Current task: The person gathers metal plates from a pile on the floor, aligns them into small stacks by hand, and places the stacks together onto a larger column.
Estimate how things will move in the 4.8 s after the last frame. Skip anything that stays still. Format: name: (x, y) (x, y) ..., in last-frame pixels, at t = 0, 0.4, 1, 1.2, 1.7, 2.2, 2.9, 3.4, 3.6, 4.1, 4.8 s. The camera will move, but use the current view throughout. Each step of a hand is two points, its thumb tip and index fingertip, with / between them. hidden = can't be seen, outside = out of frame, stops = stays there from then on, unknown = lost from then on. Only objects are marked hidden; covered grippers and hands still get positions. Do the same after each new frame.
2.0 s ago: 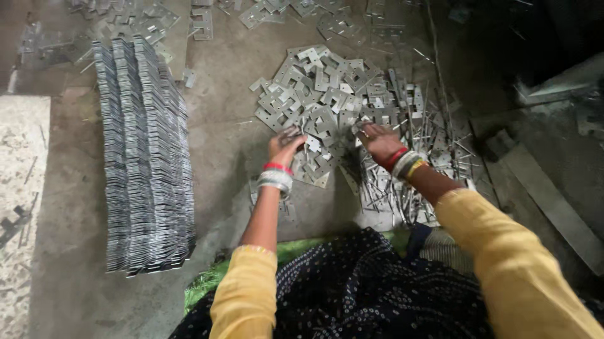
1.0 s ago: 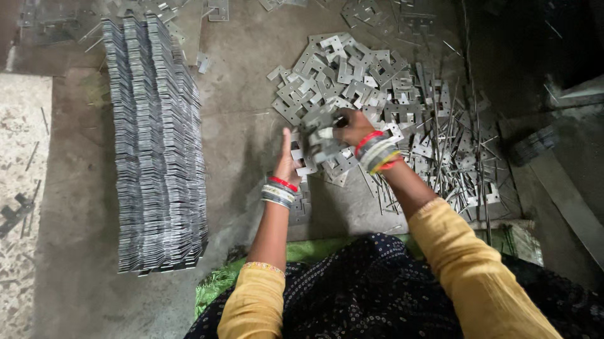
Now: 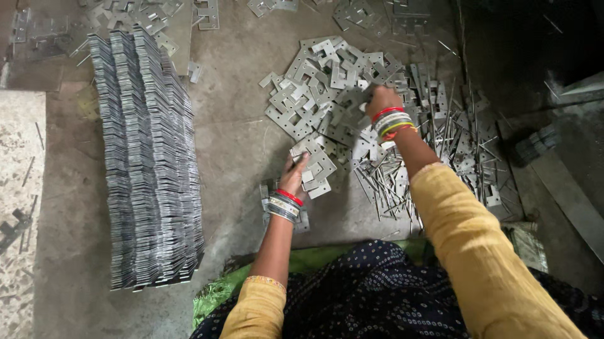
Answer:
small stack of E-shaped metal plates: (314, 168) (309, 166) (304, 166) (298, 171) (303, 169) (306, 170) (308, 164) (302, 163) (301, 170) (305, 175) (310, 174)
left hand: (304, 154)/(306, 146) (300, 150)/(307, 148) (277, 147)/(303, 148) (270, 145)/(305, 150) (290, 146)/(308, 150) (300, 151)/(311, 150) (286, 147)/(306, 149) (280, 153)/(297, 149) (293, 153)/(303, 153) stops
right hand: (369, 105)/(374, 91) (335, 131)/(351, 115) (330, 138)/(333, 127) (359, 115)/(363, 107) (363, 132)/(364, 121) (378, 135)/(376, 128) (339, 152)/(343, 135) (337, 132)/(333, 121) (351, 98)/(348, 81) (343, 156)/(331, 145) (354, 136)/(345, 129)

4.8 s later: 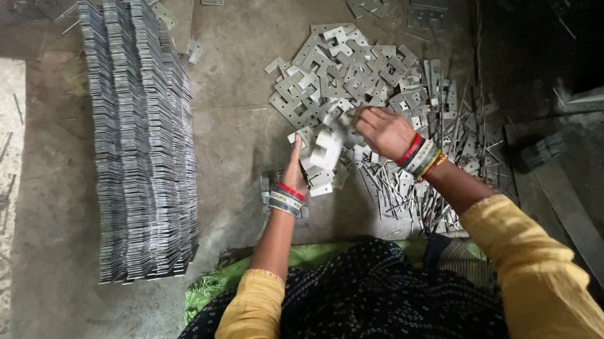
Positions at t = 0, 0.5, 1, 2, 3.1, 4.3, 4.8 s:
small stack of E-shaped metal plates: (315, 166) (312, 157) (303, 155) (308, 156) (309, 159) (311, 160) (316, 164)
left hand: (298, 139)/(319, 146) (303, 142)/(317, 141) (299, 140)/(311, 140) (303, 146)/(306, 140) (306, 143)/(318, 143) (313, 147)/(321, 144) (314, 155)/(325, 149)
right hand: (367, 128)/(358, 120) (362, 135)/(357, 117) (345, 123)/(340, 110) (363, 114)/(358, 103) (358, 121)/(365, 110) (367, 157)/(374, 140) (371, 94)/(363, 74)

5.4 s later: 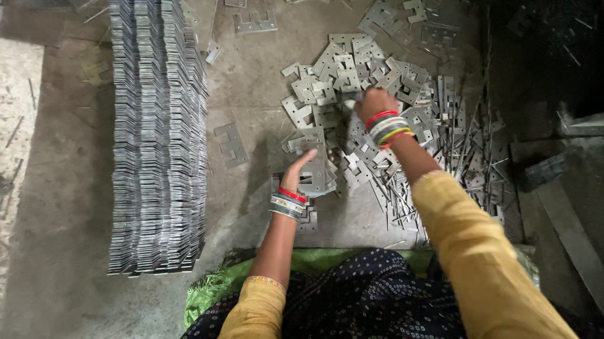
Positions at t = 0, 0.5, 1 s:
right hand: (352, 106)/(362, 100) (358, 142)/(372, 137) (357, 134)/(368, 120)

